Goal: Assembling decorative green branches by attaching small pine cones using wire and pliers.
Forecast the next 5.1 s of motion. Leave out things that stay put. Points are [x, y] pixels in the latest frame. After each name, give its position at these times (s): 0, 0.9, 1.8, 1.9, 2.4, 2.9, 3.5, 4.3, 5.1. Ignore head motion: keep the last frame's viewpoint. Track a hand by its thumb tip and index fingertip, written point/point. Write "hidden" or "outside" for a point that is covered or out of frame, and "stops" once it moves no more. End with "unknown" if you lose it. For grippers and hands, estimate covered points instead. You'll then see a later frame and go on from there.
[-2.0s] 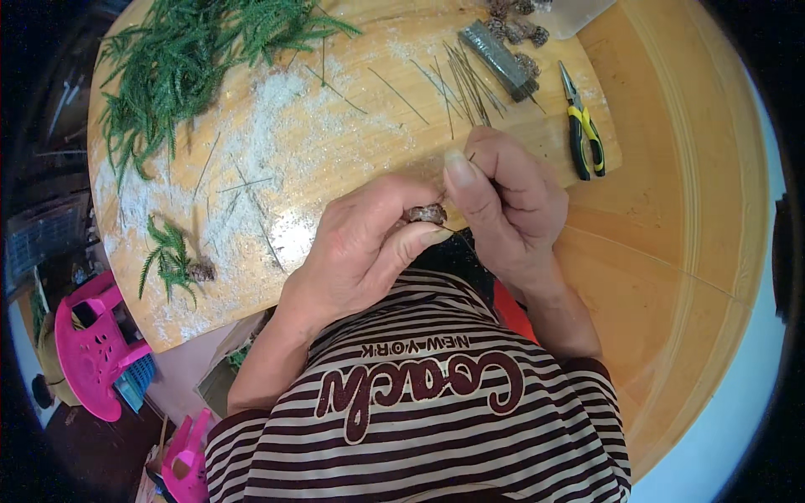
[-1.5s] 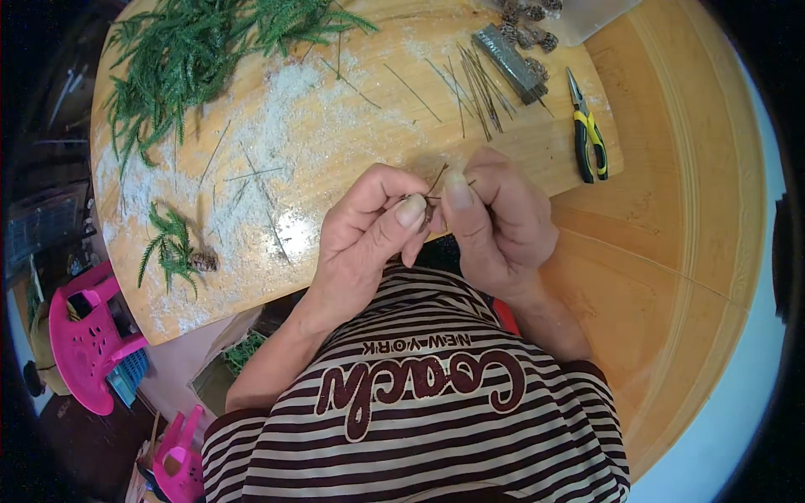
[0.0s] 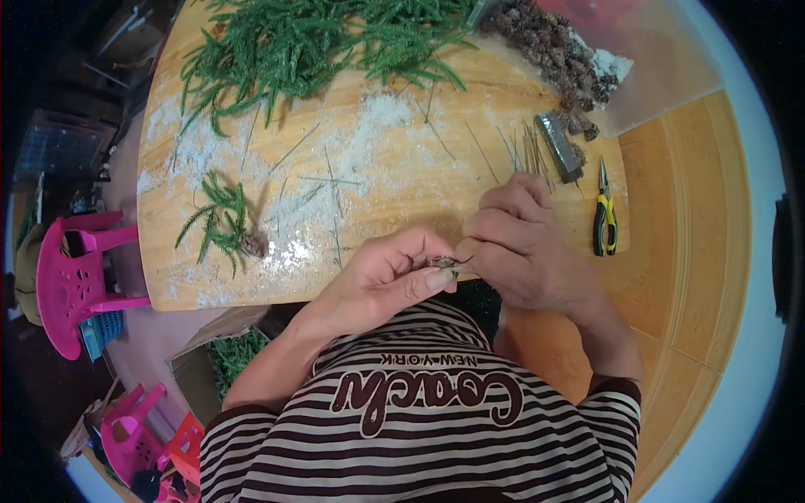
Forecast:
small brown pine cone: [443, 263] [464, 205] [455, 255] [456, 244] [423, 195] [466, 163] [423, 215] [478, 217] [472, 233]
thin piece of wire: [462, 262] [477, 181] [472, 230] [476, 215] [439, 179] [477, 145] [417, 181] [470, 186] [466, 206]
left hand: [446, 273]/[455, 265] [451, 213]/[461, 194] [444, 259]/[454, 240] [444, 249]/[454, 232] [426, 207]/[426, 182] [445, 186]/[451, 147] [392, 106]/[398, 114] outside [279, 38]/[285, 35]
right hand: [471, 266]/[469, 254] [475, 197]/[491, 217] [464, 246]/[483, 267] [466, 237]/[486, 258] [471, 214]/[463, 198] [457, 177]/[457, 156] [425, 230]/[418, 209] [475, 232]/[474, 209] [470, 248]/[469, 228]

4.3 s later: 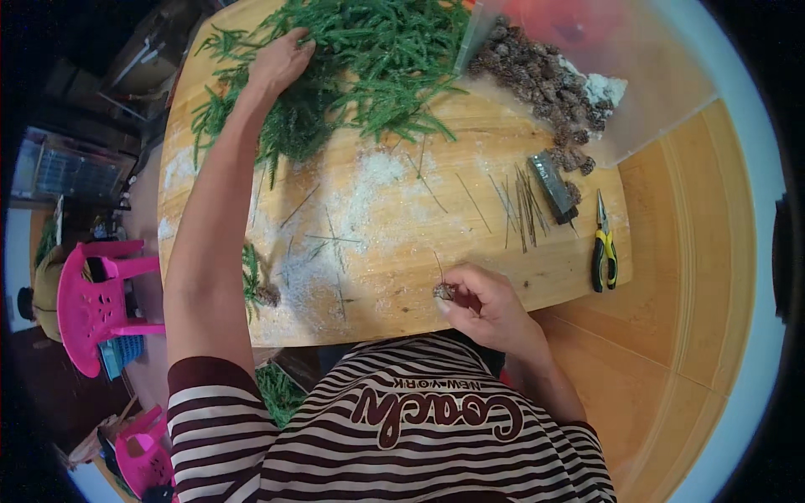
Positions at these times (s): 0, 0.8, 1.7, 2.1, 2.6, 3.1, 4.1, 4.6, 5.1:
small brown pine cone: [445, 292] [444, 300] [428, 310] [430, 314] [415, 325] [389, 282] [371, 236] [384, 232] [394, 237]
thin piece of wire: [439, 267] [439, 278] [424, 287] [426, 292] [411, 301] [385, 255] [369, 216] [381, 211] [391, 216]
green pine sprig: hidden [318, 133] [299, 146] [275, 143] [233, 150] [146, 50] [208, 53] stops
left hand: [303, 39]/[300, 33] [275, 139]/[280, 132] [266, 140]/[271, 131] [243, 152]/[249, 128] [201, 162]/[204, 138] [133, 73]/[135, 64] [247, 66]/[250, 44] [310, 99]/[306, 91] [294, 103]/[302, 104]
right hand: [443, 303]/[442, 286] [443, 312]/[442, 296] [426, 318]/[429, 307] [428, 324]/[430, 312] [414, 335]/[416, 324] [386, 294]/[389, 284] [370, 249]/[370, 228] [383, 245]/[384, 222] [393, 251]/[393, 229]

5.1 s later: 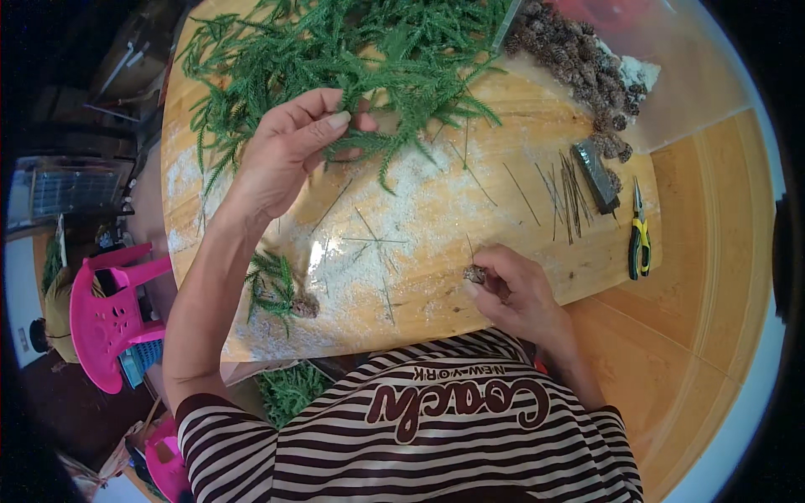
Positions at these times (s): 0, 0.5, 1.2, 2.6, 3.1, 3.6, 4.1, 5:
small brown pine cone: [475, 274] [548, 332] [585, 309] [563, 316] [555, 306] [553, 298] [541, 295] [536, 306]
thin piece of wire: [470, 249] [548, 308] [609, 278] [584, 280] [575, 274] [565, 267] [556, 265] [549, 281]
green pine sprig: [367, 126] [471, 249] [556, 299] [536, 313] [529, 301] [526, 299] [516, 292] [517, 299]
left hand: [344, 109]/[355, 109] [444, 242]/[449, 211] [542, 304]/[540, 272] [527, 334]/[525, 291] [518, 315]/[511, 286] [515, 314]/[510, 289] [499, 304]/[497, 280] [494, 307]/[496, 278]
right hand: [474, 289]/[476, 266] [541, 346]/[546, 329] [594, 312]/[576, 289] [578, 307]/[556, 297] [570, 297]/[552, 294] [568, 287]/[549, 288] [554, 289]/[537, 283] [539, 311]/[530, 295]

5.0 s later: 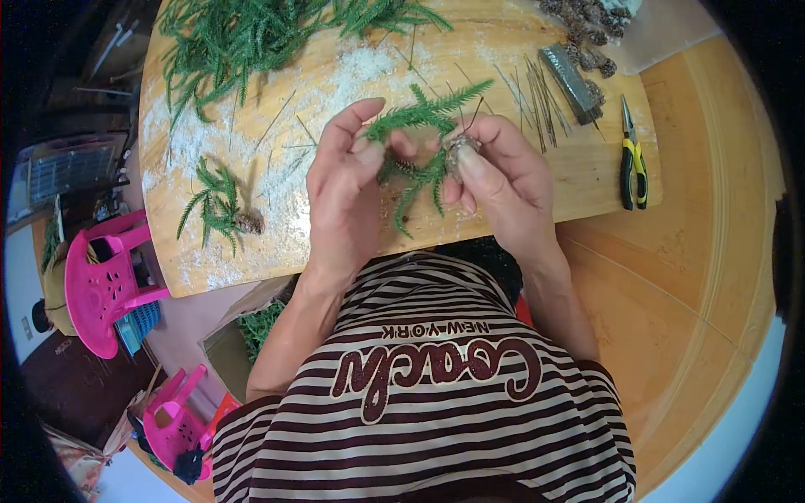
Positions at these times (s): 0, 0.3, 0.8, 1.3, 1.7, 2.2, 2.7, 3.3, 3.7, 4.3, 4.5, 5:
small brown pine cone: [459, 156] [480, 155] [557, 181] [478, 129] [433, 98] [392, 114] [397, 122] [446, 136] [426, 151] [404, 132] [425, 126] [430, 132]
thin piece of wire: [474, 116] [497, 119] [598, 109] [509, 69] [462, 41] [423, 49] [424, 60] [473, 82] [451, 97] [428, 80] [446, 81] [453, 80]
green pine sprig: [421, 141] [438, 132] [441, 131] [387, 104] [348, 86] [314, 108] [319, 110] [364, 121] [350, 132] [339, 117] [360, 115] [360, 115]
left hand: [374, 143]/[387, 114] [354, 120]/[406, 122] [86, 115]/[135, 53] [141, 1]/[127, 7] unknown
right hand: [464, 163]/[448, 140] [488, 158]/[465, 130] [580, 195]/[545, 135] [499, 132]/[471, 97] [452, 91]/[430, 73] [410, 103]/[392, 81] [412, 110]/[395, 92] [463, 134]/[442, 108] [443, 146]/[424, 123] [419, 131]/[409, 112] [440, 127]/[430, 108] [445, 125]/[434, 110]

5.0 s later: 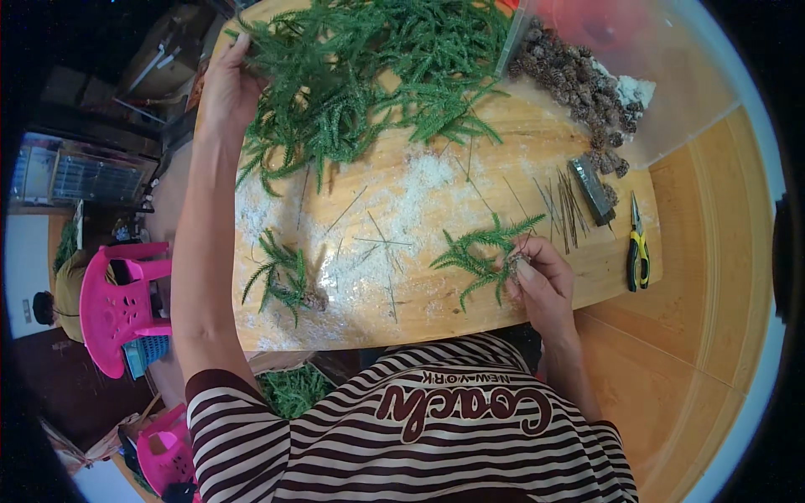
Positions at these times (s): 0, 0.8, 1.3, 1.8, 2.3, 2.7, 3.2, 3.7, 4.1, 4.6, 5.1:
small brown pine cone: [514, 265] [512, 264] [529, 254] [551, 252] [573, 267] [562, 282] [567, 270] [570, 260] [560, 256] [548, 257] [547, 277]
thin piece of wire: [526, 241] [523, 240] [538, 232] [556, 232] [579, 248] [569, 262] [576, 249] [584, 236] [574, 233] [560, 233] [540, 247]
green pine sprig: [482, 253] [480, 252] [499, 241] [521, 240] [547, 256] [534, 271] [539, 256] [541, 246] [531, 243] [523, 244] [514, 249]
green pine sprig: [277, 53] [268, 52] [321, 43] hidden hidden hidden hidden hidden hidden hidden hidden
green pine sprig: hidden hidden hidden [485, 101] [493, 105] [476, 140] [453, 157] stops
left hand: [243, 35]/[257, 28] [250, 31]/[271, 29] [279, 14]/[288, 14] [446, 73]/[452, 33] [482, 100]/[482, 80] [468, 138]/[474, 122] [483, 181]/[473, 155] [540, 265]/[527, 229] [518, 248]/[512, 229] [509, 247]/[511, 241] [499, 245]/[500, 246]
right hand: [522, 264]/[515, 253] [522, 265]/[512, 251] [537, 255]/[528, 244] [553, 254]/[547, 248] [577, 270]/[570, 264] [567, 284]/[560, 279] [574, 267]/[562, 257] [585, 254]/[566, 246] [575, 250]/[558, 244] [558, 252]/[544, 245] [544, 282]/[546, 264]

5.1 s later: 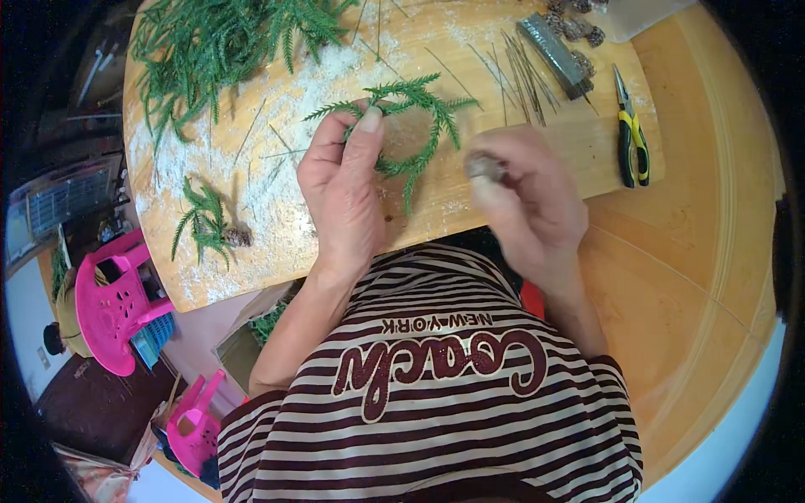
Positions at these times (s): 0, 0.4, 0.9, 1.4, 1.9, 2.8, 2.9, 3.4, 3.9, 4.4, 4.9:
small brown pine cone: [484, 166] [434, 164] [439, 172] [437, 160] [439, 167] [435, 176] [427, 187] [433, 223] [394, 255] [416, 246] hidden
thin piece of wire: [464, 111] [433, 136] [436, 142] [414, 123] [410, 135] [406, 140] [400, 143] [431, 176] [409, 211] [417, 215] [441, 189]
green pine sprig: [405, 121] [405, 133] [414, 134] [424, 141] [426, 149] [425, 159] [420, 165] [423, 205] [412, 256] [408, 246] [428, 216]
left hand: [369, 118]/[376, 120] [379, 134]/[387, 135] [392, 141]/[395, 145] [413, 159]/[412, 142] [414, 171]/[420, 148] [417, 170]/[407, 158] [413, 174]/[403, 163] [434, 201]/[430, 182] [416, 231]/[419, 208] [419, 234]/[411, 216] [427, 213]/[423, 196]
right hand: [480, 177]/[478, 140] [438, 179]/[427, 161] [447, 180]/[435, 173] [448, 169]/[447, 133] [442, 183]/[447, 120] [437, 193]/[441, 141] [449, 192]/[447, 148] [441, 173]/[444, 171] [430, 231]/[440, 218] [431, 221]/[446, 205] [450, 196]/[457, 179]

